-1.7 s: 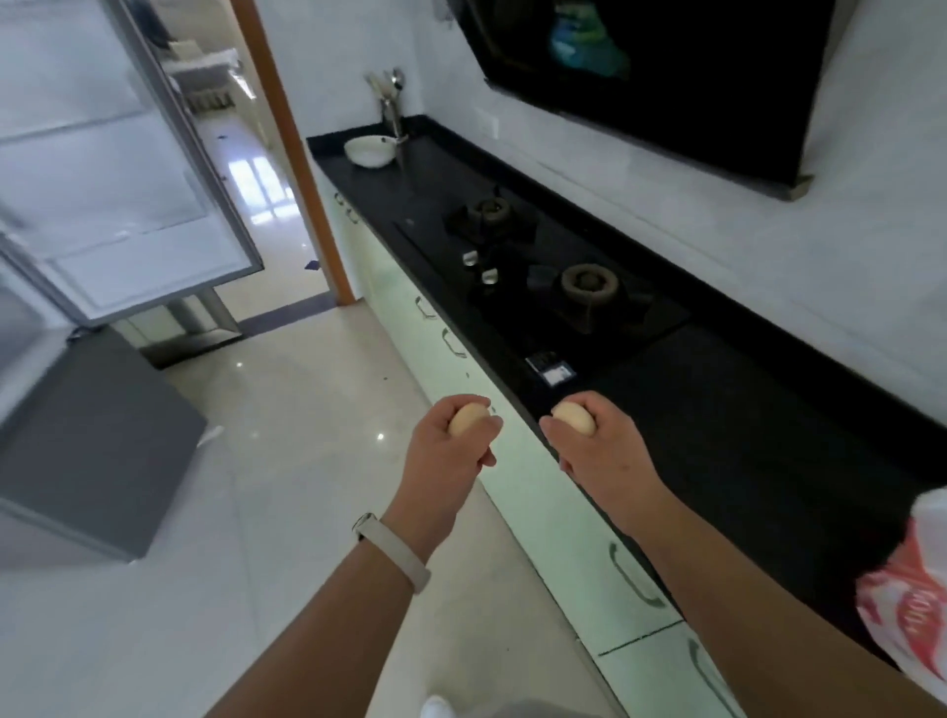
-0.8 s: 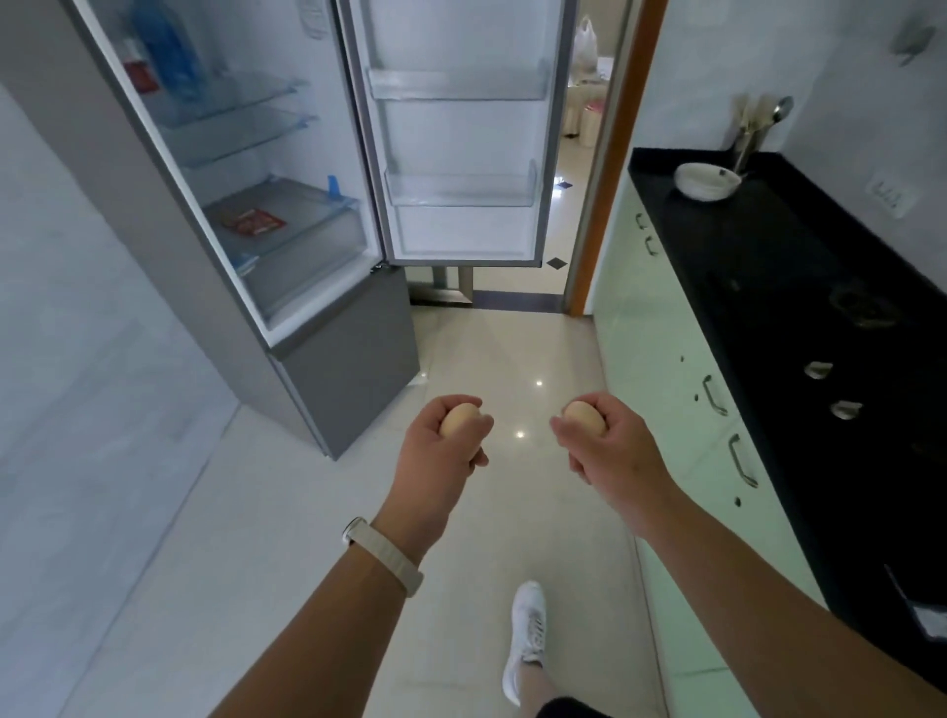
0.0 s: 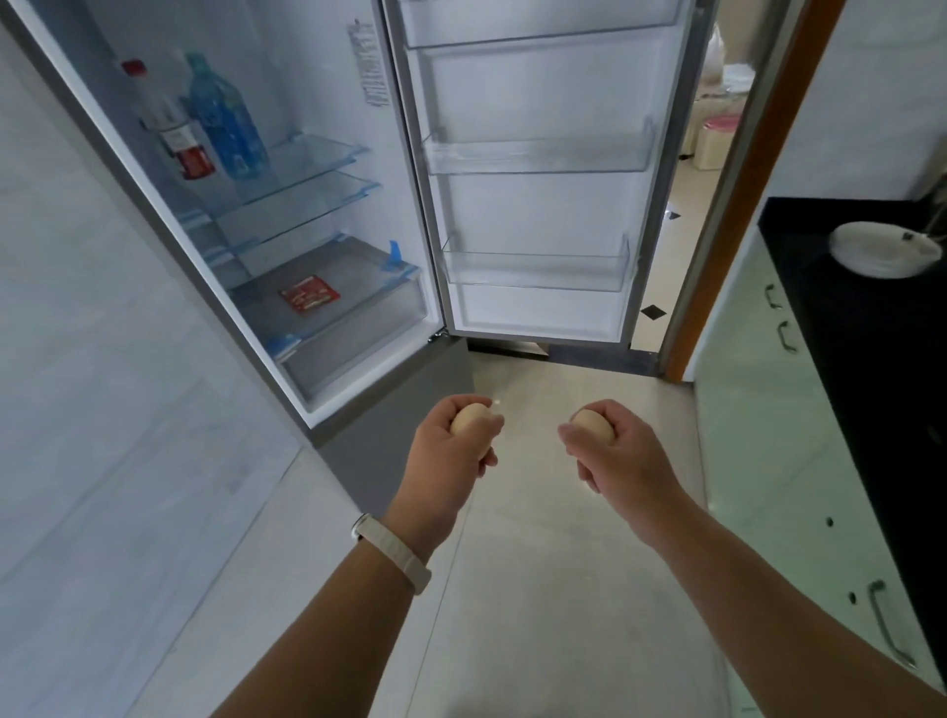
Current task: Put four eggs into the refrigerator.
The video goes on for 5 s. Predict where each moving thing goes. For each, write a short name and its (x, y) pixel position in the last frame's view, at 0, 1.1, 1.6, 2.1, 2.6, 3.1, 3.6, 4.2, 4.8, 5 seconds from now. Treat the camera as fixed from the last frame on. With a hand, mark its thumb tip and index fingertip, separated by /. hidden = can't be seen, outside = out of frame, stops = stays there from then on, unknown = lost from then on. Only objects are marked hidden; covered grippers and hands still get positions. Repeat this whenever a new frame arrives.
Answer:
light brown egg: (471, 420) (441, 255) (453, 235) (485, 234) (496, 259) (500, 268) (498, 267) (493, 258) stops
light brown egg: (592, 426) (500, 256) (515, 234) (522, 233) (522, 254) (525, 265) (527, 264) (536, 257) stops
left hand: (494, 418)/(493, 408) (439, 240)/(448, 239) (460, 226)/(459, 221) (489, 228)/(490, 224) (498, 259)/(494, 259) (502, 268)/(501, 264) (502, 266)/(501, 263) (492, 228)/(496, 228) (475, 242)/(486, 236) (481, 244)/(494, 242)
right hand: (560, 429)/(569, 429) (481, 252)/(490, 260) (501, 232)/(506, 233) (511, 237)/(520, 231) (514, 258)/(522, 255) (520, 269)/(526, 262) (524, 265)/(532, 262) (531, 235)/(539, 229) (501, 254)/(522, 252) (504, 263)/(529, 262)

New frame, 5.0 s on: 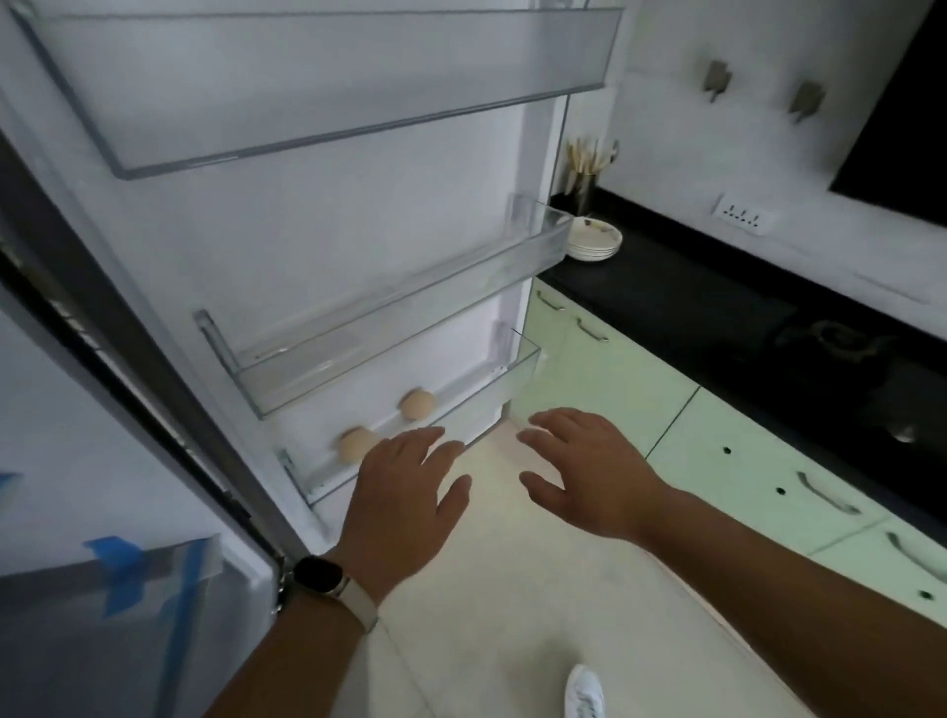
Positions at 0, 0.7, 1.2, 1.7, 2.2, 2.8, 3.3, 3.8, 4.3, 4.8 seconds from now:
left hand: (461, 475)/(454, 449) (930, 665)/(885, 605) outside outside outside outside unknown
right hand: (528, 480)/(528, 445) outside outside unknown

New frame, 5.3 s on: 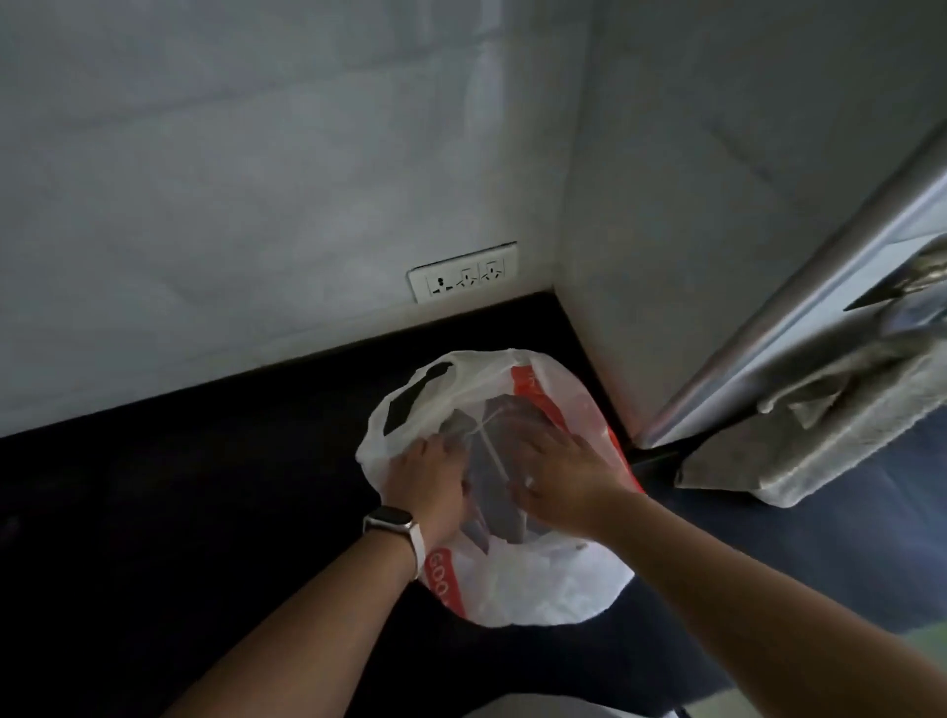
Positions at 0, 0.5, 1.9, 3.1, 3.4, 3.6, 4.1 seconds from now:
light brown egg: hidden hidden (431, 464) (417, 511) (421, 534) (438, 547) (496, 626)
light brown egg: hidden hidden (406, 410) (505, 505) (534, 541) (558, 561) (635, 615)
left hand: (466, 476)/(463, 457) (428, 455)/(435, 432) (441, 474)/(425, 449) (447, 510)/(430, 511) (453, 535)/(445, 544) (469, 547)/(465, 549) (540, 628)/(531, 619)
right hand: (512, 483)/(502, 432) (456, 453)/(452, 423) (412, 422)/(403, 406) (480, 523)/(492, 496) (496, 548)/(512, 526) (514, 566)/(533, 546) (587, 625)/(602, 605)

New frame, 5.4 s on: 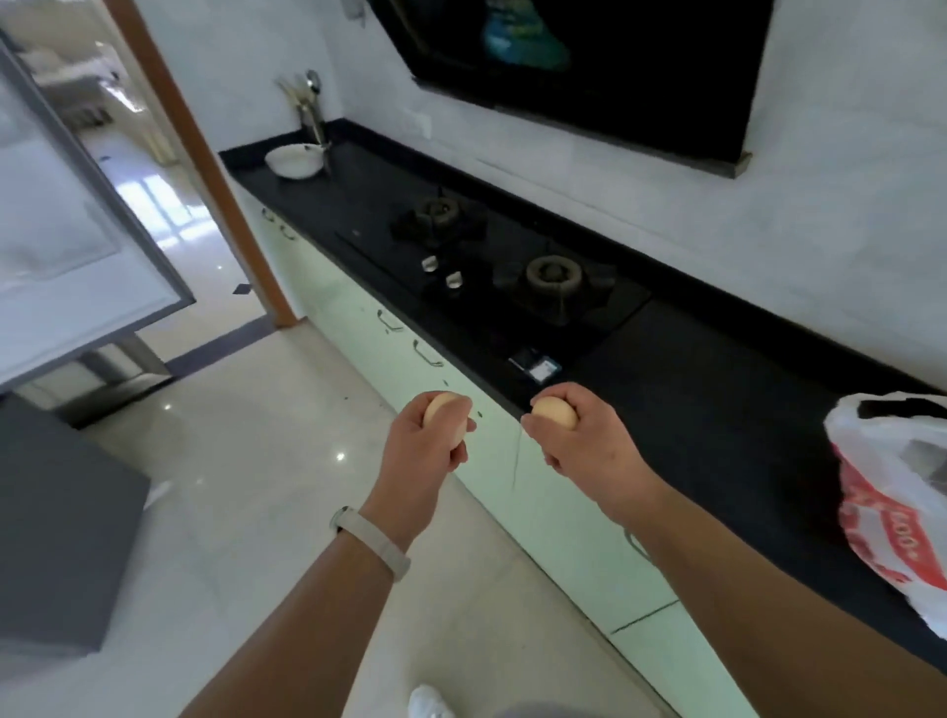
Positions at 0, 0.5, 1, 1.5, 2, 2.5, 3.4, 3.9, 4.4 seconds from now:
light brown egg: (442, 412) (95, 477) outside (44, 290) outside outside outside outside (2, 285)
light brown egg: (553, 413) (261, 408) (153, 381) (170, 259) (108, 255) (29, 248) (37, 229) (47, 246) (65, 274)
left hand: (467, 401)/(469, 410) (86, 455)/(107, 461) outside/(7, 433) (44, 258)/(58, 269) outside outside outside outside outside
right hand: (523, 416)/(532, 409) (185, 433)/(196, 423) (84, 388)/(94, 381) (121, 241)/(130, 240) (55, 238)/(63, 239) outside outside (9, 227)/(10, 225) (34, 260)/(41, 250)

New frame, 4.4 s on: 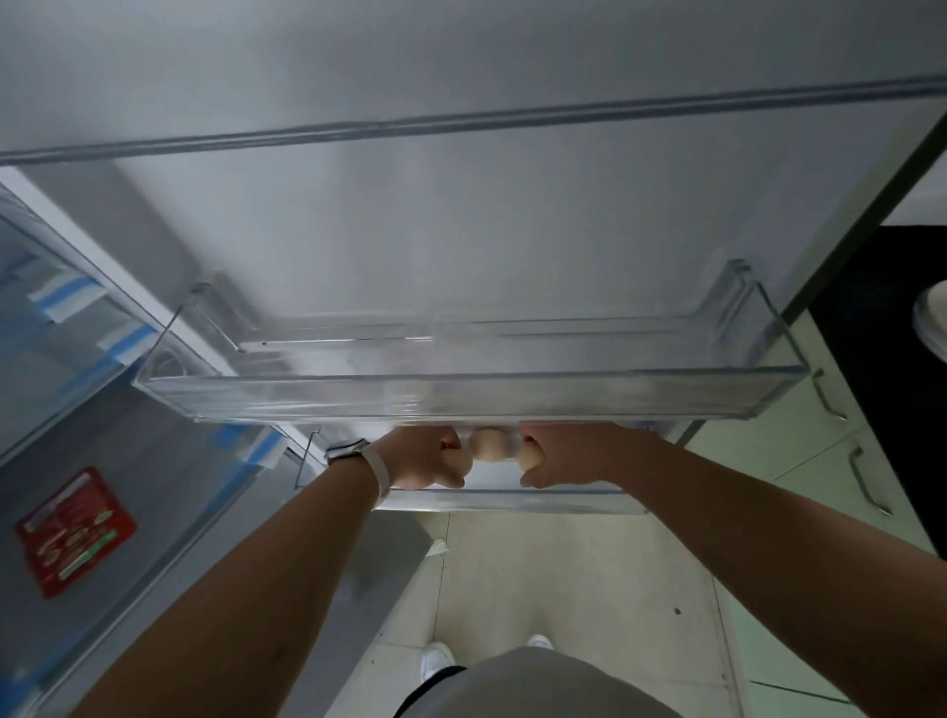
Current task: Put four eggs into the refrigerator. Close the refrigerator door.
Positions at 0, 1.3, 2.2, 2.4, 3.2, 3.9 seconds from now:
light brown egg: (457, 460) (436, 448) (436, 448) (436, 448) (436, 448) hidden
light brown egg: (530, 454) (553, 441) (557, 444) (557, 444) (557, 444) hidden
left hand: (461, 483)/(460, 455) (461, 464)/(459, 440) (460, 597)/(464, 530) (509, 625)/(513, 552) outside outside
right hand: (522, 482)/(537, 456) (557, 461)/(556, 447) (559, 586)/(565, 528) (609, 637)/(616, 570) outside outside

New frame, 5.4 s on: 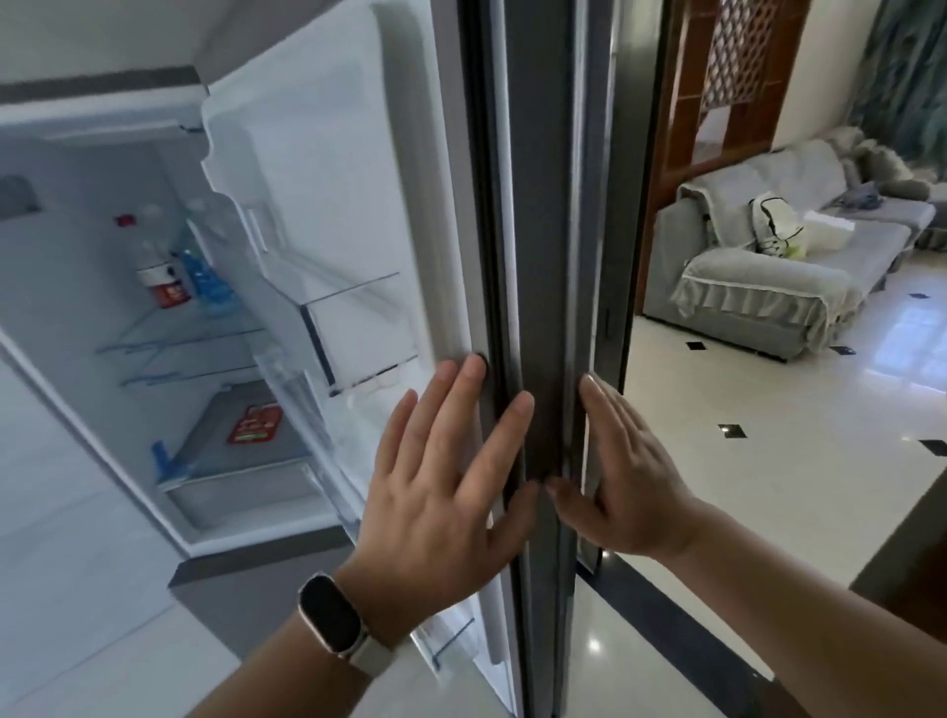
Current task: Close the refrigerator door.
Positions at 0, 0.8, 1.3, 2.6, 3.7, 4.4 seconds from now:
grey refrigerator door with clear shelves: (414, 326) (278, 409) (172, 364) (112, 325) (208, 290) (210, 294)
left hand: (527, 468)/(511, 388) (181, 627)/(85, 556) outside outside outside outside
right hand: (547, 456)/(570, 372) (196, 654)/(179, 555) outside outside (49, 367)/(21, 341) (61, 367)/(30, 340)

